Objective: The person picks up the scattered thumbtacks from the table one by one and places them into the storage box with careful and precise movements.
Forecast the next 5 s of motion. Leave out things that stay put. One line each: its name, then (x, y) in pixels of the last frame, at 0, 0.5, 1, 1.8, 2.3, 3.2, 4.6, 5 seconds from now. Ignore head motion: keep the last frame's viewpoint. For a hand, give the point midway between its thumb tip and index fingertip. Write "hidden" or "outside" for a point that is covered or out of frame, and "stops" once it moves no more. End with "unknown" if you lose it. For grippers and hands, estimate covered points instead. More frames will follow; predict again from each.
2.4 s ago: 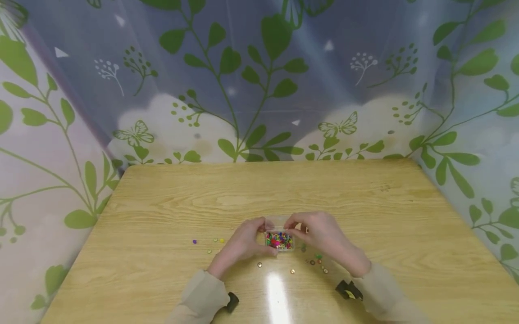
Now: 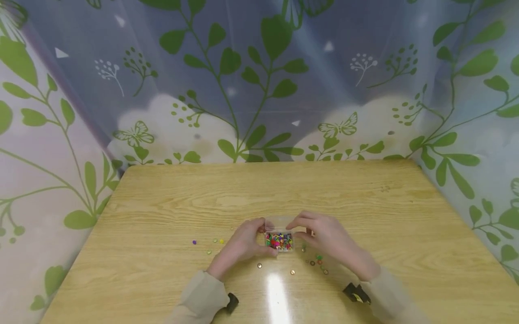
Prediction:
gold thumbtack: (326, 271) (326, 271) (322, 267) (287, 236) hidden hidden hidden hidden
green thumbtack: (319, 257) hidden hidden hidden hidden hidden (316, 249) (315, 244)
right hand: (290, 229) (319, 259) (318, 260) (286, 232) (306, 241) (312, 248) (314, 245) (313, 240)

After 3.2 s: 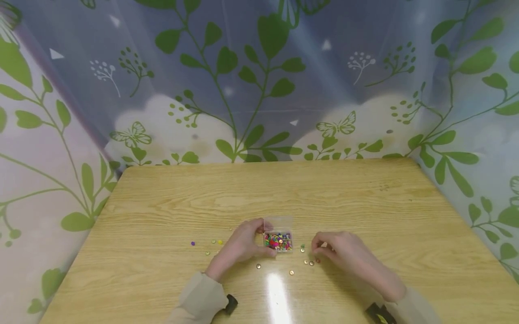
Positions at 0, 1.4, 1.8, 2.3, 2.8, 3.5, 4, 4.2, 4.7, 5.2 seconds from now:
green thumbtack: hidden (314, 249) (313, 244) (290, 234) hidden hidden hidden hidden hidden hidden
green thumbtack: (315, 256) (315, 256) (315, 256) hidden hidden (312, 249) (310, 247) (301, 241) (289, 234) hidden
right hand: (311, 248) (313, 245) (312, 240) (291, 233) (305, 240) (310, 243) (309, 242) (299, 239) (291, 232) (299, 241)

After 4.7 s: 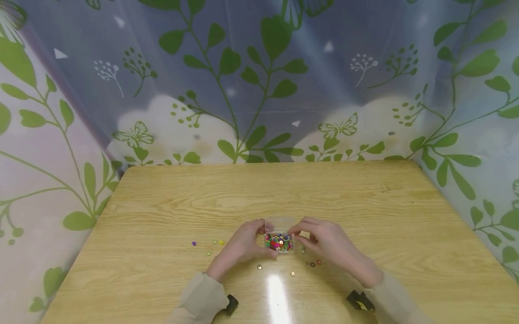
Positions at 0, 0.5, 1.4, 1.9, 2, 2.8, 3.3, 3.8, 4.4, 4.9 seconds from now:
green thumbtack: (302, 246) (301, 245) (287, 237) hidden hidden hidden hidden hidden hidden hidden
gold thumbtack: (303, 251) (303, 251) (303, 251) (300, 250) (301, 250) (305, 248) (293, 236) (289, 236) hidden hidden
right hand: (292, 232) (300, 242) (286, 234) (298, 243) (299, 245) (304, 244) (292, 234) (288, 236) (289, 270) (290, 266)

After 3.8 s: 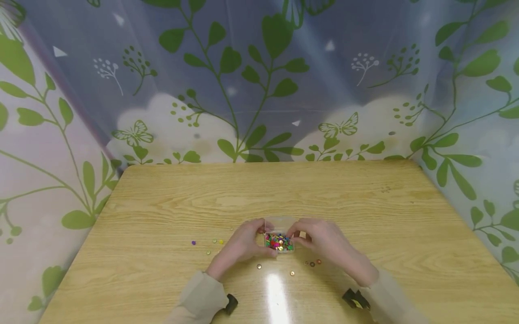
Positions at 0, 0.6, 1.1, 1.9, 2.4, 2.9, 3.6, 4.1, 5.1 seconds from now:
gold thumbtack: (293, 273) (292, 275) (292, 273) (292, 232) hidden hidden hidden hidden hidden
red thumbtack: (319, 262) (319, 262) (319, 262) (319, 262) (318, 262) (300, 244) hidden hidden hidden
pale gold thumbtack: (307, 263) (307, 263) (307, 263) (307, 263) (307, 263) (307, 263) (307, 263) (305, 264) (292, 237)
right hand: (288, 236) (289, 270) (290, 266) (293, 231) (314, 256) (299, 241) (295, 237) (303, 258) (293, 237)

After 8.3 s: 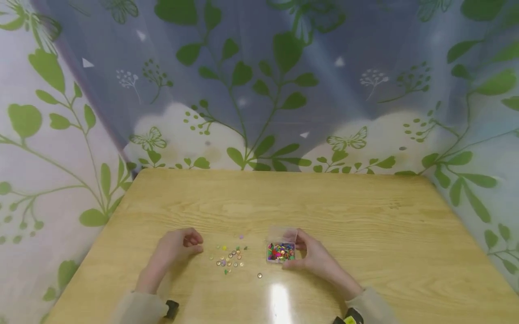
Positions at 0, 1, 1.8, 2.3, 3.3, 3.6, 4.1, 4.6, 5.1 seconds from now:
purple thumbtack: (201, 247) (262, 243) hidden hidden hidden hidden hidden hidden hidden
lilac thumbtack: (241, 237) (241, 237) (241, 237) (241, 237) (276, 247) hidden hidden hidden hidden
small thumbtack: hidden hidden hidden hidden hidden hidden hidden (242, 236) (269, 244)
left hand: (205, 240) (261, 237) (236, 224) (236, 231) (276, 243) (273, 233) (244, 229) (245, 233) (269, 241)

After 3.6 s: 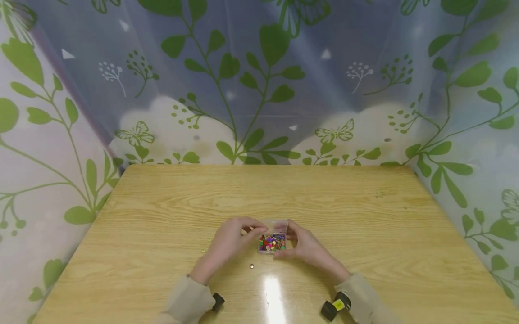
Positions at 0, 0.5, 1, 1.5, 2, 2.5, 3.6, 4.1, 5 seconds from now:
small thumbtack: hidden hidden (233, 229) (260, 237) hidden hidden hidden hidden hidden
pale green thumbtack: hidden hidden hidden hidden hidden hidden (232, 231) (265, 235) hidden
left hand: (264, 225) (235, 222) (236, 226) (260, 234) (259, 225) (225, 221) (235, 230) (265, 232) (213, 234)

